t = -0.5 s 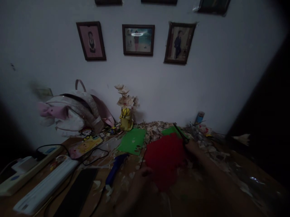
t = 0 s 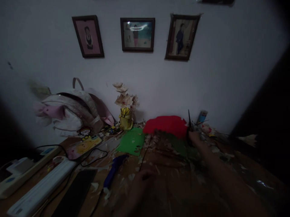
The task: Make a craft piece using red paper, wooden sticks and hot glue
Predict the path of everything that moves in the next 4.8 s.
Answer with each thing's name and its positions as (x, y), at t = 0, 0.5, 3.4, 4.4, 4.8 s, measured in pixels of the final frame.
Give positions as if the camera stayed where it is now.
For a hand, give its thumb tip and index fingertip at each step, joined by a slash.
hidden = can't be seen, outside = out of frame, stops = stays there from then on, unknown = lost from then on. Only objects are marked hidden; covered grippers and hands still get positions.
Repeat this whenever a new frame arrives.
red paper sheet: (166, 126) hidden (166, 132) stops
black scissors: (190, 124) hidden (150, 144) stops
left hand: (155, 178)/(155, 178) (155, 174)/(150, 162) unknown

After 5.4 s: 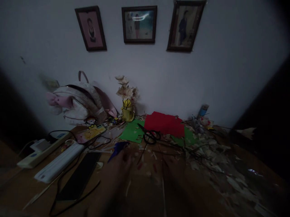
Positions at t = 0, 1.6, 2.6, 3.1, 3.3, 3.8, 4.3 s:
blue hot glue gun: (118, 149) (136, 148) (141, 153) (137, 148) (135, 147) (134, 147) (136, 149)
thin wooden stick: hidden (166, 152) (167, 153) (175, 154) (176, 154) (169, 153) (169, 154)
left hand: (131, 156)/(129, 158) (141, 151)/(141, 156) (145, 160)/(146, 159) (141, 146)/(143, 158) (139, 146)/(138, 158) (140, 151)/(137, 159) (142, 152)/(139, 159)
right hand: (162, 155)/(160, 157) (167, 154)/(165, 156) (167, 153)/(165, 154) (180, 151)/(174, 153) (175, 152)/(172, 150) (169, 154)/(167, 153) (168, 154)/(164, 153)

